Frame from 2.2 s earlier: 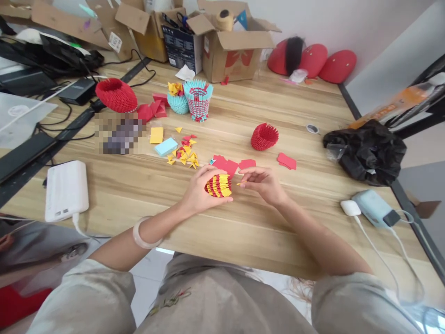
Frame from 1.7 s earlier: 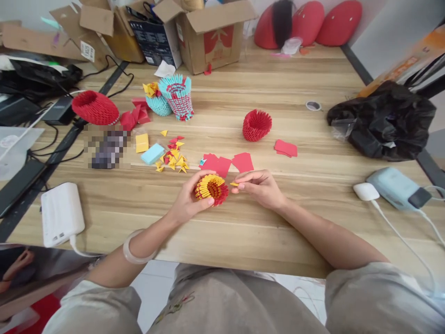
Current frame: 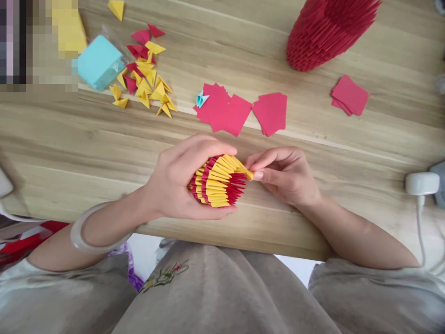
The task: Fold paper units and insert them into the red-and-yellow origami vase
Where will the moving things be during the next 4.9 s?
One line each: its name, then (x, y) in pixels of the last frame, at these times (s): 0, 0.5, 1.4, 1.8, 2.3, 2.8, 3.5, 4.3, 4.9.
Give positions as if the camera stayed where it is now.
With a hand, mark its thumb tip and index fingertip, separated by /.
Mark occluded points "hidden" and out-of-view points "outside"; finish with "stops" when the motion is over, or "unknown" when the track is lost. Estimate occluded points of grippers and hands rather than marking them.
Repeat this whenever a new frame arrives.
yellow folded paper unit: (248, 174) (244, 175) (244, 175) (241, 169) (242, 172) stops
left hand: (232, 211)/(239, 158) (233, 203)/(234, 161) (231, 202)/(237, 163) (231, 194)/(235, 162) (232, 195)/(233, 159) (230, 194)/(231, 158) (230, 195)/(231, 164) (229, 194)/(232, 159) (230, 198)/(231, 164)
right hand: (252, 176)/(255, 171) (247, 178)/(250, 171) (244, 179)/(250, 176) (242, 174)/(249, 170) (245, 176)/(252, 172) (241, 175)/(253, 171) (241, 178)/(254, 172) (240, 176)/(252, 174) (246, 179)/(257, 176)

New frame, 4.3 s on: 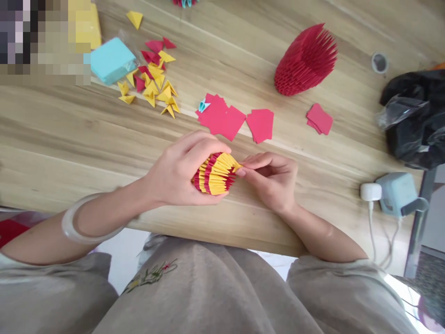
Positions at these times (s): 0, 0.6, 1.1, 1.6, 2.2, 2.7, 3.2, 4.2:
red-and-yellow origami vase: (215, 173) (215, 174) (217, 178) (216, 177) (228, 178) (218, 161) (222, 150) (228, 151)
left hand: (224, 188)/(231, 155) (225, 191)/(231, 158) (224, 190)/(229, 163) (226, 187)/(234, 161) (226, 196)/(245, 156) (222, 175)/(236, 143) (225, 167)/(237, 146) (232, 169)/(234, 148)
right hand: (236, 172)/(246, 170) (241, 174)/(250, 172) (236, 176)/(247, 175) (231, 169)/(240, 173) (247, 188)/(245, 190) (239, 199)/(249, 186) (234, 171)/(231, 174) (243, 168)/(230, 173)

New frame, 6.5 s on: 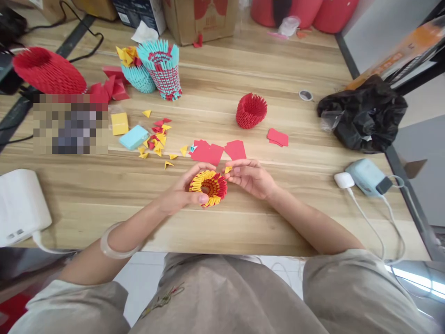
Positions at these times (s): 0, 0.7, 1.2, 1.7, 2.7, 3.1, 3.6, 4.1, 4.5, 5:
yellow folded paper unit: (228, 170) (234, 178) (232, 183) (230, 182) (228, 189) stops
left hand: (209, 199)/(215, 171) (214, 210)/(218, 174) (217, 203)/(216, 171) (215, 204)/(214, 175) (216, 210)/(219, 184) (217, 211)/(218, 184) (219, 210)/(217, 186) (217, 208)/(220, 185) (219, 208)/(216, 186) (219, 207)/(216, 184)
right hand: (234, 171)/(229, 165) (236, 181)/(239, 177) (236, 186)/(237, 181) (233, 185)/(233, 180) (229, 190)/(230, 187) (229, 191)/(230, 186) (228, 191)/(229, 189) (226, 193)/(231, 190) (225, 193)/(229, 190) (226, 190)/(229, 187)

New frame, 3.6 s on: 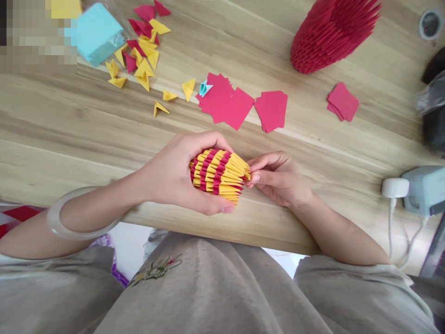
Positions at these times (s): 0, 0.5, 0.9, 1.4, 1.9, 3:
left hand: (231, 208)/(235, 167) (228, 202)/(238, 166) (231, 202)/(231, 164) (232, 202)/(231, 161) (232, 199)/(230, 160) (231, 203)/(231, 163)

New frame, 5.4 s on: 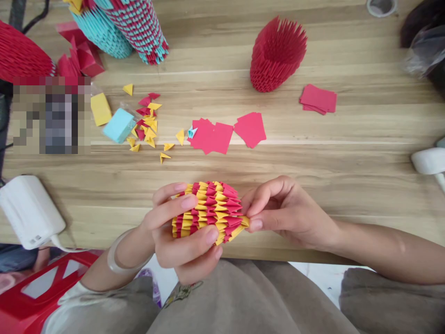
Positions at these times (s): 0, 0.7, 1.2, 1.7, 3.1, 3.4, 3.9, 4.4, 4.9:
red-and-yellow origami vase: hidden (211, 212) (215, 204) (214, 206) (133, 171) (155, 165) (172, 185) (177, 190) (178, 187)
yellow folded paper unit: (181, 136) (181, 136) (181, 136) (181, 136) (182, 184) (198, 173) (202, 173) (208, 177) (203, 168)
right hand: (247, 231)/(254, 218) (243, 230)/(250, 216) (243, 224)/(261, 209) (243, 214)/(262, 206) (183, 179)/(171, 178) (196, 174)/(196, 171) (206, 180)/(208, 171) (208, 184)/(208, 168) (205, 175)/(209, 170)

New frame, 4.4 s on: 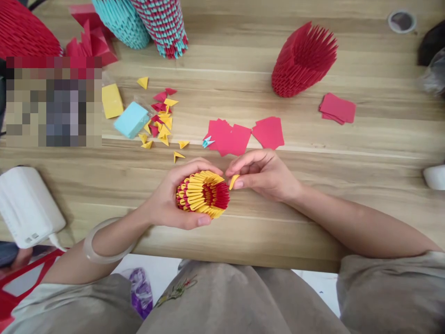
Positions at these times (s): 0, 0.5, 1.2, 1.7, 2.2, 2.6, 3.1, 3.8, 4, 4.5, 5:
red-and-yellow origami vase: (202, 194) (202, 190) (201, 190) (201, 203) (202, 202) (201, 198) (202, 198) (204, 196) (206, 196) (210, 196) (209, 200)
yellow folded paper unit: (234, 181) (229, 170) (229, 173) (223, 185) (217, 186) (214, 187) (214, 189) (213, 186) (217, 184) (228, 181) hidden
left hand: (214, 225)/(224, 179) (217, 218)/(222, 171) (215, 218)/(218, 171) (218, 234)/(220, 181) (219, 234)/(224, 184) (222, 223)/(225, 185) (220, 225)/(225, 188) (220, 217)/(219, 182) (221, 218)/(221, 183) (226, 216)/(226, 178) (226, 216)/(221, 181)
right hand: (234, 189)/(234, 172) (231, 179)/(235, 173) (232, 184)/(233, 176) (233, 191)/(235, 186) (230, 190)/(232, 184) (229, 190)/(231, 183) (227, 192)/(229, 185) (223, 191)/(228, 185) (221, 190)/(228, 186) (219, 186)/(224, 181) (217, 186)/(220, 183)

